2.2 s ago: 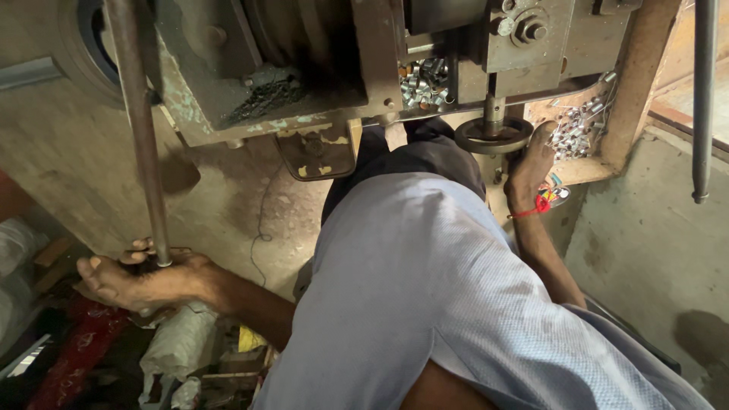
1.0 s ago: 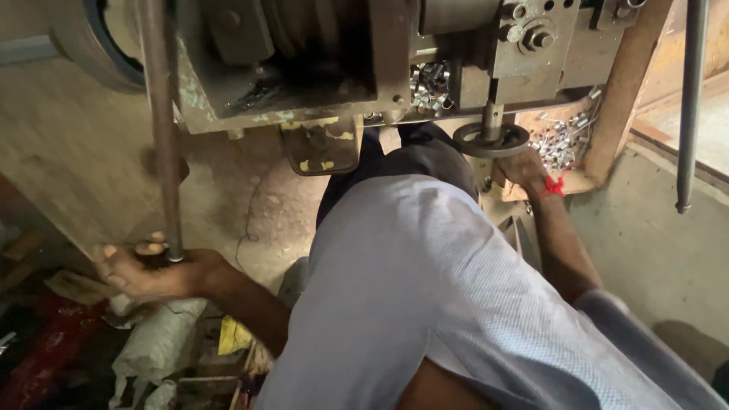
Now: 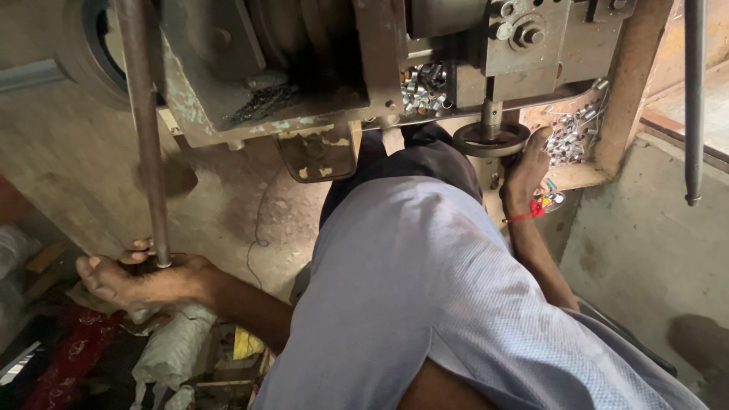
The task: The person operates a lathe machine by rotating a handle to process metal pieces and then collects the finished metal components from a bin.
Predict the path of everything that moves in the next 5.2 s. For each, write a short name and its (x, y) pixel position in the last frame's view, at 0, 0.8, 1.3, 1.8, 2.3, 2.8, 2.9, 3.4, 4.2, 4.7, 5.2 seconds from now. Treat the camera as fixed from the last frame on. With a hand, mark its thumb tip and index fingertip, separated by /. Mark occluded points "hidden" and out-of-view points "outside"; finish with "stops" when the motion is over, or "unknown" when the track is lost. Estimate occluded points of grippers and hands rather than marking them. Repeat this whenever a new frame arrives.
long steel lever: (146, 128) (144, 126) (152, 124) (152, 124) (150, 128) (157, 125) (154, 125) (162, 124) (149, 128) (157, 128) (152, 122)
left hand: (108, 260)/(111, 248) (130, 246)/(102, 255) (152, 259)/(110, 251) (102, 266)/(99, 246) (100, 269)/(88, 257) (112, 260)/(99, 243) (106, 260)/(93, 244) (170, 250)/(128, 251) (108, 272)/(88, 264) (118, 276)/(107, 256) (110, 257)/(92, 244)
right hand: (549, 128)/(503, 131) (516, 147)/(504, 157) (470, 149)/(463, 142) (463, 161)/(465, 159) (554, 136)/(508, 138) (464, 150)/(470, 145) (491, 145)/(492, 146) (496, 158)/(484, 142) (539, 143)/(504, 137) (565, 131)/(521, 135) (513, 151)/(503, 153)

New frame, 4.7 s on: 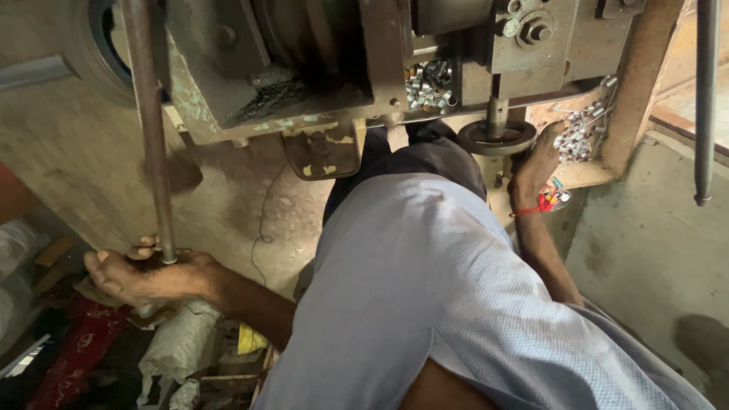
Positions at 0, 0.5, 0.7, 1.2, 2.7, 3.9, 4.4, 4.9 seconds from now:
left hand: (116, 275)/(104, 255) (107, 257)/(88, 243) (107, 261)/(89, 245) (127, 242)/(110, 248) (105, 261)/(92, 247) (97, 265)/(87, 249) (100, 261)/(87, 250) (91, 254)/(74, 235)
right hand: (563, 124)/(519, 128) (510, 145)/(501, 147) (465, 165)/(454, 166) (481, 159)/(470, 157) (503, 131)/(493, 142) (512, 140)/(492, 138) (544, 129)/(526, 133) (498, 143)/(492, 138)

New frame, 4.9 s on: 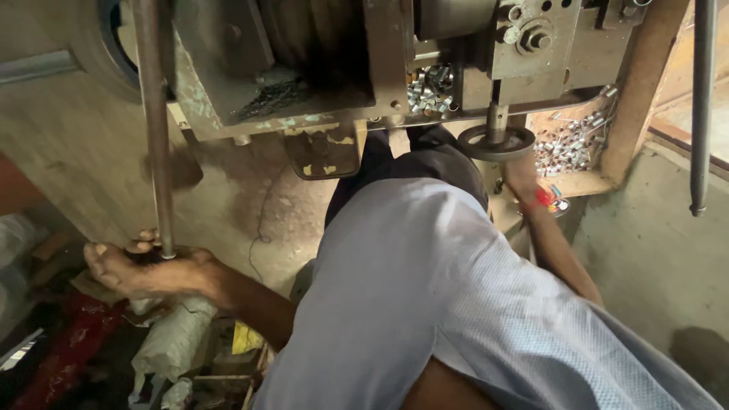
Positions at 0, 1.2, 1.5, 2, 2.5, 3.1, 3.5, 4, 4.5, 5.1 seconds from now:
long steel lever: (156, 123) (163, 124) (165, 121) (166, 119) (162, 119) (164, 110) (165, 109) (165, 107) (166, 109) (150, 111)
left hand: (105, 257)/(88, 239) (120, 259)/(104, 249) (125, 259)/(106, 245) (122, 261)/(106, 249) (124, 264)/(106, 247) (123, 246)/(129, 245) (125, 255)/(107, 247) (124, 258)/(114, 248) (130, 252)/(113, 240) (121, 249)/(118, 239)
right hand: (504, 149)/(498, 144) (527, 145)/(498, 147) (564, 133)/(520, 132) (508, 144)/(496, 156) (480, 176)/(470, 180) (519, 143)/(510, 140) (550, 129)/(512, 135) (564, 125)/(536, 140) (511, 141)/(512, 139) (457, 164)/(454, 170)

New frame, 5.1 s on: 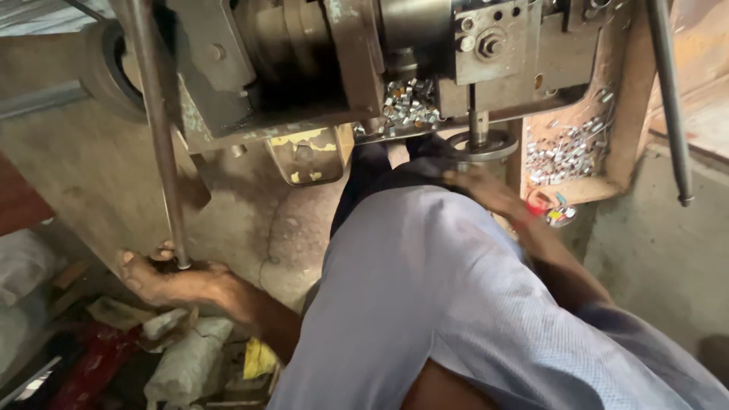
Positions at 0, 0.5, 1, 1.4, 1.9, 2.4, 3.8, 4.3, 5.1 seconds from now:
black lathe handwheel: (480, 146) (445, 178) stops
long steel lever: (161, 132) (164, 149) (174, 147) (176, 146) (179, 151) (178, 151) (178, 159) stops
left hand: (131, 259)/(128, 250) (160, 245)/(194, 242) (165, 228)/(206, 212) (169, 221)/(210, 220) (168, 222)/(205, 222) (166, 221)/(203, 222) (171, 225)/(208, 226) stops
right hand: (452, 176)/(450, 183) (513, 150)/(535, 145) (493, 12)/outside (498, 11)/outside (503, 17)/outside (504, 21)/outside (457, 13)/outside (461, 9)/outside outside

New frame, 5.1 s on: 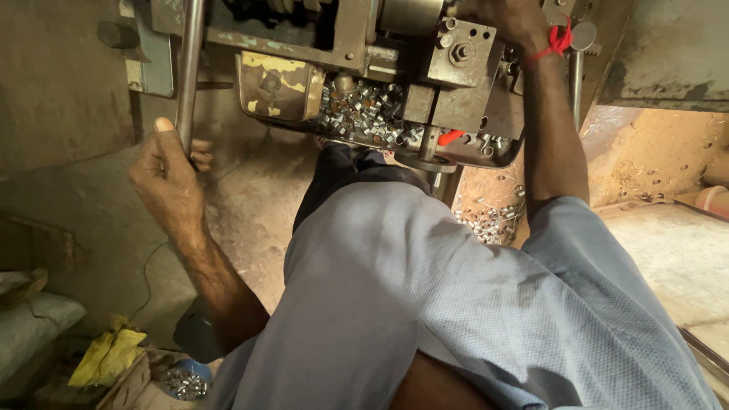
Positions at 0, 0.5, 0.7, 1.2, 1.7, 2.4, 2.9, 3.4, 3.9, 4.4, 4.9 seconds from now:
long steel lever: (191, 55) (192, 57) (192, 58) (198, 60) (193, 62) (206, 76) (210, 83) (220, 72) (213, 60) (210, 45) (205, 44)
left hand: (163, 121)/(198, 143) (164, 126)/(200, 148) (164, 127)/(197, 149) (168, 128)/(202, 149) (164, 128)/(199, 150) (172, 125)/(202, 160) (189, 125)/(201, 127) (216, 146)/(217, 130) (214, 159)/(209, 132) stops
right hand: (467, 3)/(470, 6) outside/(470, 4) outside/(475, 2) outside outside outside (546, 19)/(543, 20) (401, 146)/(393, 130) (377, 65)/(377, 41) (388, 50)/(389, 33) (381, 55)/(382, 36)

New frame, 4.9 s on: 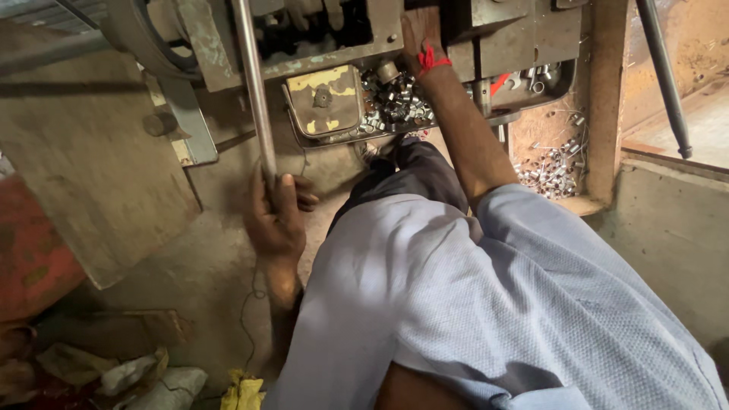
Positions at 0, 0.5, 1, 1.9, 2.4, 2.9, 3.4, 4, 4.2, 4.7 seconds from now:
long steel lever: (254, 80) (250, 77) (252, 78) (210, 76) (207, 82) (207, 82) (214, 71) (245, 63) (245, 68) (237, 67)
short shiny metal rod: hidden hidden hidden hidden hidden hidden hidden (458, 148) (426, 107) (423, 66)
left hand: (287, 175)/(275, 151) (287, 175)/(276, 152) (287, 173)/(272, 148) (264, 170)/(219, 144) (192, 180)/(109, 196) (256, 156)/(188, 151) (262, 124)/(233, 111) (283, 137)/(275, 110) (284, 137)/(272, 115) (281, 139)/(266, 132)
right hand: (411, 43)/(407, 25) (411, 55)/(408, 35) (405, 35)/(400, 11) (483, 158)/(497, 150) (522, 50)/(525, 52) (505, 61)/(518, 56) (542, 47)/(534, 57) (459, 169)/(467, 162) (431, 128)/(439, 124) (427, 76)/(433, 77)

